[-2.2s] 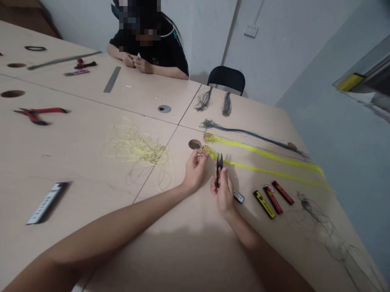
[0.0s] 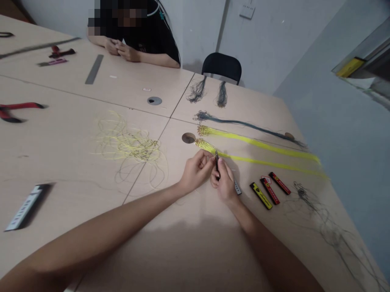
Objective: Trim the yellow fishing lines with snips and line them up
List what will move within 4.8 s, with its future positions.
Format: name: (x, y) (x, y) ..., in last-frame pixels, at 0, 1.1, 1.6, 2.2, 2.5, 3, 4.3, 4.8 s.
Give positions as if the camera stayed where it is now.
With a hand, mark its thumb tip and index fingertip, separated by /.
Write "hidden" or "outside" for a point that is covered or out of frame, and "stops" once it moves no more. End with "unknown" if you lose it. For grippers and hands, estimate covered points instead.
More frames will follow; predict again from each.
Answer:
black thread snips: (217, 165) (216, 165) (229, 160) (229, 161) (229, 161) (228, 161) hidden hidden
yellow fishing line with hook: (211, 157) (211, 156) (215, 160) (215, 161) (215, 161) (213, 160) (254, 142) (265, 159)
left hand: (214, 158)/(211, 162) (211, 154)/(208, 158) (216, 160)/(211, 165) (217, 160)/(216, 163) (218, 161)/(214, 164) (216, 160)/(213, 162) (180, 127)/(179, 128) (195, 140)/(197, 143)
right hand: (219, 157)/(217, 171) (217, 158)/(213, 167) (219, 157)/(221, 162) stops

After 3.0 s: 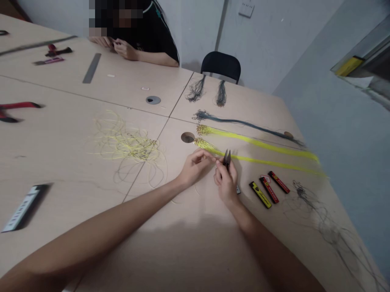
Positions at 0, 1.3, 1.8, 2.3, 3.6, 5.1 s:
black thread snips: (227, 160) hidden hidden (273, 187) (250, 207) (184, 144)
yellow fishing line with hook: (213, 159) (253, 141) (264, 159) hidden hidden hidden
yellow fishing line with hook: hidden hidden hidden hidden (148, 141) (162, 148)
left hand: (215, 159)/(213, 161) (179, 126)/(178, 127) (194, 139)/(196, 142) (190, 140)/(188, 143) (150, 140)/(150, 143) (160, 148)/(160, 150)

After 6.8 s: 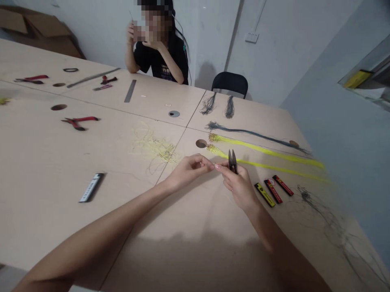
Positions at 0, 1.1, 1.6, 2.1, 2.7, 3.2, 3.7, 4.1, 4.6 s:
black thread snips: (233, 161) (234, 162) (233, 159) (231, 159) (217, 169) stops

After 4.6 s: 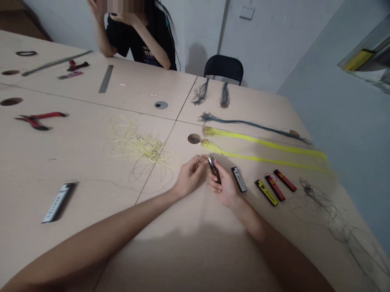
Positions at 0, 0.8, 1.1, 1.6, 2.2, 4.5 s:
yellow fishing line with hook: (205, 158) (205, 159) (205, 159) (205, 159) (205, 160) (268, 153)
left hand: (208, 161)/(207, 167) (209, 162)/(206, 168) (209, 162)/(207, 168) (207, 162)/(206, 167) (209, 163)/(207, 168) (206, 143)/(203, 145)
right hand: (211, 158)/(211, 170) (210, 158)/(212, 173) (211, 156)/(212, 171) (210, 158)/(214, 176) (211, 156)/(216, 176) unknown

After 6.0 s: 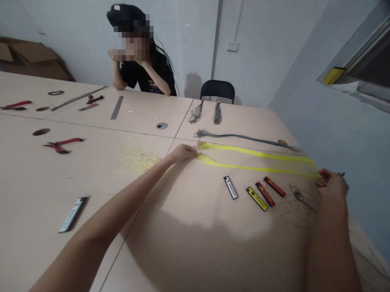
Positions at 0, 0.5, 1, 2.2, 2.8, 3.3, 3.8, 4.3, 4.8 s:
black thread snips: hidden (338, 175) (339, 159) (192, 197) (191, 182) (177, 149) (177, 149) (189, 145) (204, 135)
yellow fishing line with hook: hidden hidden hidden (158, 161) (161, 156) (162, 155) (163, 154) (162, 150) (159, 147)
left hand: (196, 156)/(195, 157) (197, 154)/(195, 155) (175, 147)/(174, 149) (158, 159)/(158, 161) (161, 154)/(160, 157) (163, 153)/(162, 158) (163, 156)/(162, 159) (148, 153)/(147, 156) (130, 155)/(133, 155)

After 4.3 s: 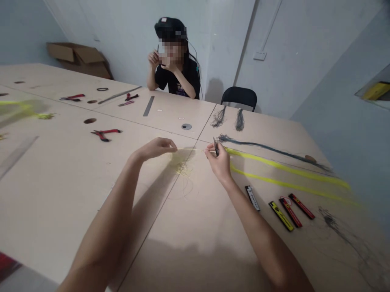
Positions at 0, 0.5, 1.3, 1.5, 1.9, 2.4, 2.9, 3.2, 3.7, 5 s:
black thread snips: (216, 148) (237, 140) (277, 159) (272, 164) (265, 169) (257, 171) (258, 168) (258, 168) (260, 169) (266, 169)
yellow fishing line with hook: (190, 149) (189, 146) (200, 139) (191, 151) (221, 178) (218, 173) (218, 169) (218, 170) (219, 171) (223, 175)
left hand: (178, 150)/(176, 152) (161, 149)/(163, 150) (166, 114)/(165, 123) (202, 130)/(192, 145) (239, 176)/(237, 174) (237, 171)/(233, 176) (233, 162)/(229, 167) (237, 167)/(235, 172) (239, 168)/(237, 172) (243, 171)/(239, 179)
right hand: (206, 149)/(208, 149) (220, 140)/(225, 140) (253, 160)/(259, 161) (251, 165)/(256, 164) (246, 171)/(249, 168) (241, 175)/(243, 173) (240, 172)/(247, 173) (240, 172)/(246, 173) (241, 172)/(248, 172) (244, 170)/(257, 177)

